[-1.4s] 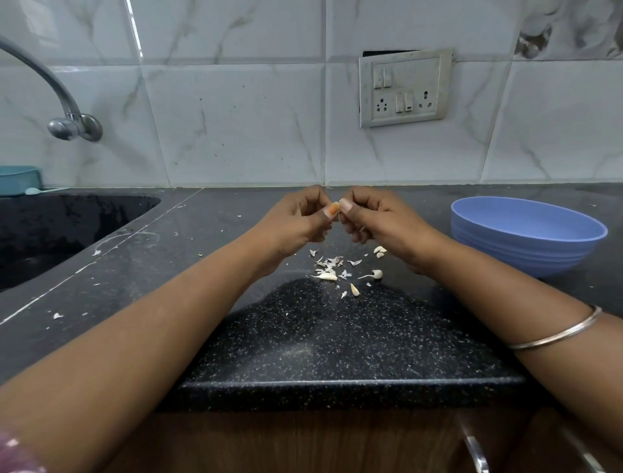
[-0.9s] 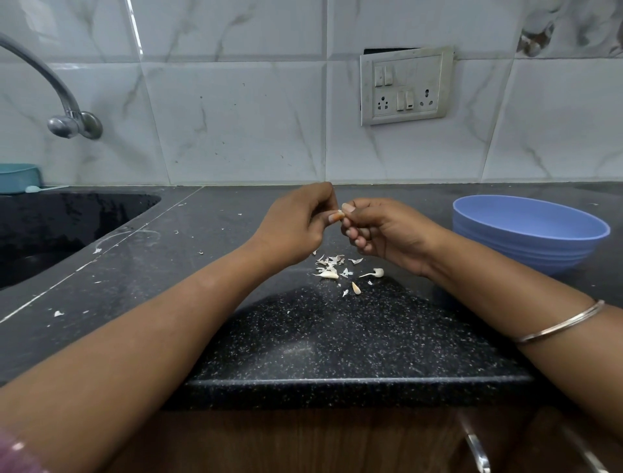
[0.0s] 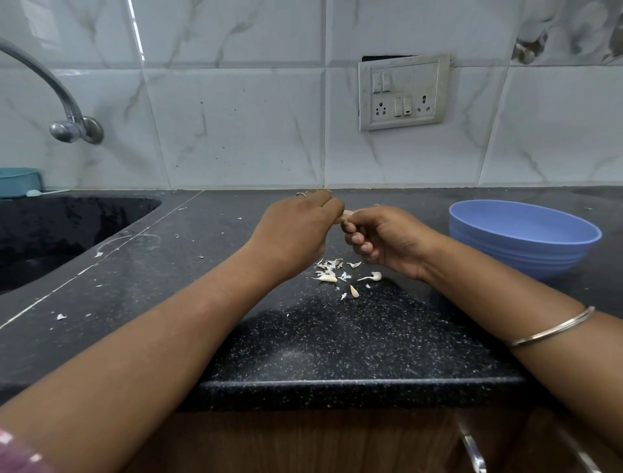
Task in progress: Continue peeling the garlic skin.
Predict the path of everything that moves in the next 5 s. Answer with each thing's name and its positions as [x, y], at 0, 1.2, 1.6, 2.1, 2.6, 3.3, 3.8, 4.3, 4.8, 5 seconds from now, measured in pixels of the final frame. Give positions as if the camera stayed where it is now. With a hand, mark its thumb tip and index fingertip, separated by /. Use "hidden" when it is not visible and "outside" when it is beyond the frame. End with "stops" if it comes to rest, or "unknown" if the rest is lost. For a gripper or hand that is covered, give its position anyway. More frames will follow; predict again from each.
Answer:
small garlic clove: [345, 215] [334, 205] [336, 205] [338, 201] [342, 205] [338, 210] [338, 215] [338, 215] [336, 207] [334, 210]
left hand: [326, 217]/[330, 213] [332, 199]/[336, 220] [327, 205]/[331, 220] [333, 192]/[334, 211] [341, 208]/[335, 209] [333, 204]/[336, 211] [322, 194]/[321, 200] [338, 233]/[329, 218] [334, 208]/[331, 209] [332, 207]/[328, 212]
right hand: [343, 216]/[352, 228] [338, 205]/[338, 212] [336, 210]/[338, 208] [339, 207]/[340, 202] [340, 206]/[342, 203] [345, 211]/[342, 204] [339, 218]/[341, 201] [343, 215]/[340, 208] [338, 216]/[340, 208] [339, 216]/[345, 202]

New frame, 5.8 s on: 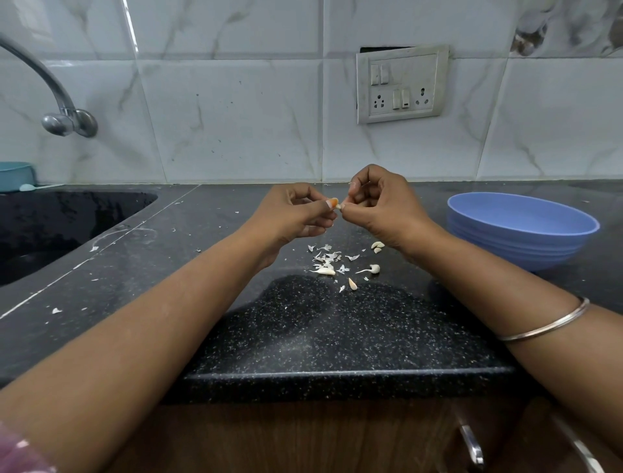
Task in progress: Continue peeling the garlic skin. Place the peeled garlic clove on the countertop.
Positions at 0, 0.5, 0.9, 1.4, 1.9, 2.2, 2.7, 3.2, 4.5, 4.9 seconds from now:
small garlic clove: [337, 205] [337, 205] [335, 208] [321, 203] [323, 204] [325, 210] [328, 210] [341, 211] [376, 240] hidden
left hand: [334, 203]/[330, 209] [334, 208]/[335, 207] [332, 209]/[332, 204] [320, 205]/[321, 201] [324, 206]/[319, 205] [324, 213]/[318, 207] [325, 211]/[320, 207] [323, 218]/[321, 218] [322, 221]/[323, 221] [322, 221]/[324, 223]
right hand: [343, 209]/[351, 196] [348, 203]/[355, 191] [352, 193]/[356, 192] [338, 214]/[334, 212] [337, 197]/[333, 217] [333, 213]/[340, 209] [330, 211]/[336, 212] [346, 213]/[349, 212] [387, 234]/[384, 231] [339, 257]/[337, 253]

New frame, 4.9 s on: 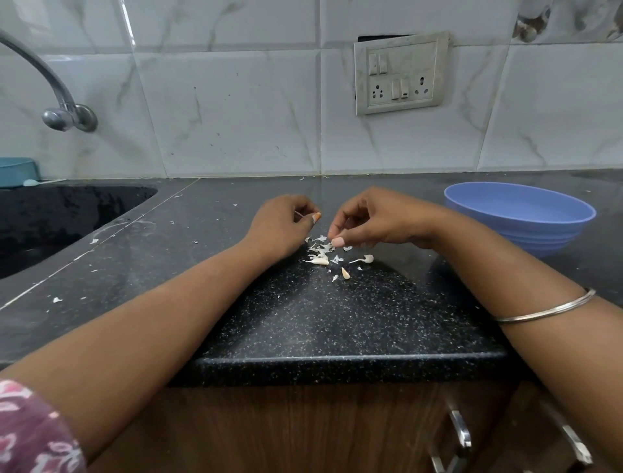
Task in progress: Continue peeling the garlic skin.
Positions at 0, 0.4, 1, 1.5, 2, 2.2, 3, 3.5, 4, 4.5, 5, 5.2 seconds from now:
garlic clove with thin tip: [319, 261] [318, 260] [325, 220] [328, 211] [328, 213] [329, 212] [327, 211] [326, 222] [328, 223] [330, 215] [331, 205] [330, 201]
left hand: [316, 212]/[319, 214] [313, 204]/[318, 203] [322, 200]/[324, 202] [328, 215]/[327, 211] [327, 217]/[325, 214] [327, 218]/[324, 216] [326, 214]/[322, 211] [319, 223]/[322, 220] [312, 221]/[322, 221] [318, 211]/[319, 213] [328, 215]/[326, 207] [329, 216]/[326, 206]
right hand: [332, 247]/[331, 243] [313, 261]/[314, 258] [326, 219]/[330, 216] [330, 210]/[340, 197] [334, 213]/[340, 195] [332, 212]/[340, 194] [332, 207]/[332, 202] [334, 218]/[336, 234] [334, 220]/[341, 234] [334, 209]/[335, 228] [333, 202]/[332, 217] [335, 199]/[333, 215]

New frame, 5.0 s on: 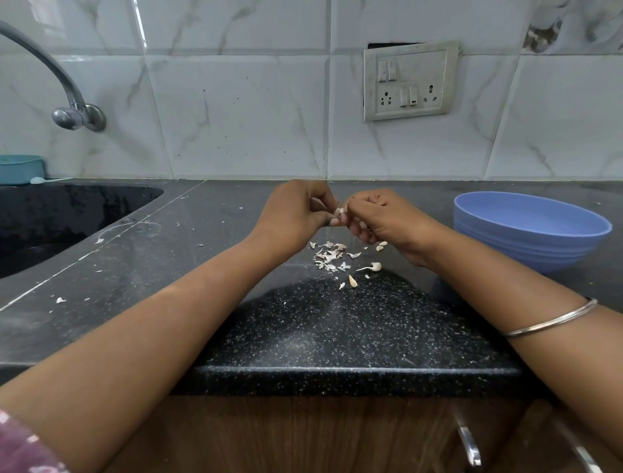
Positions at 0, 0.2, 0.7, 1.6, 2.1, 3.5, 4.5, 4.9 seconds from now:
garlic clove with thin tip: [340, 212] [339, 207] [328, 194] [334, 213] [335, 213] [336, 207] [331, 203] [337, 206]
left hand: [336, 221]/[334, 213] [338, 222]/[334, 212] [327, 198]/[329, 196] [328, 214]/[335, 213] [328, 215]/[336, 213] [328, 206]/[333, 206] [328, 209]/[329, 201] [336, 210]/[334, 208]
right hand: [341, 208]/[340, 224] [344, 206]/[342, 221] [337, 230]/[341, 242] [344, 214]/[353, 198] [345, 215]/[353, 195] [341, 207]/[349, 194] [332, 206]/[336, 205] [341, 205]/[341, 204]

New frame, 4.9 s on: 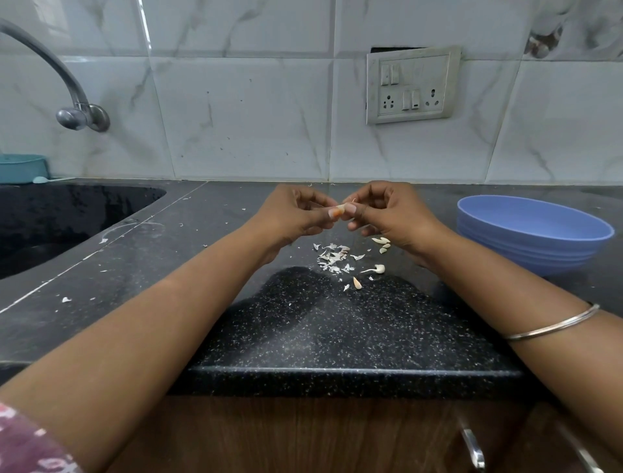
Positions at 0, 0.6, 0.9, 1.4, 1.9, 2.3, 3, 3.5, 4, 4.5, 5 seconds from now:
garlic clove with thin tip: [342, 209] [341, 209] [341, 206] [335, 203] [332, 211] [333, 206] [326, 198] [334, 208] [338, 216] [340, 218] [342, 220]
left hand: [341, 212]/[338, 210] [338, 211]/[332, 216] [340, 207]/[336, 211] [337, 198]/[332, 206] [336, 205]/[336, 213] [328, 205]/[338, 205] [327, 204]/[328, 196] [333, 212]/[334, 207] [334, 213]/[337, 211] stops
right hand: [346, 207]/[346, 207] [343, 211]/[343, 220] [347, 207]/[343, 217] [340, 209]/[338, 215] [338, 217]/[342, 223] [346, 206]/[342, 214] [339, 225]/[341, 224] [347, 215]/[345, 214] [343, 220]/[347, 202] [346, 220]/[351, 202] [343, 222]/[348, 210]

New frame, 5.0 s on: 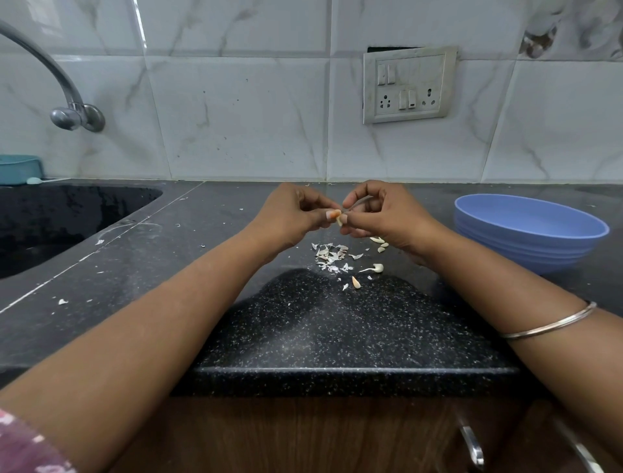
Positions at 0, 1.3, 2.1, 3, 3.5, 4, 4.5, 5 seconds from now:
garlic clove with thin tip: [340, 219] [340, 221] [344, 214] [340, 208] stops

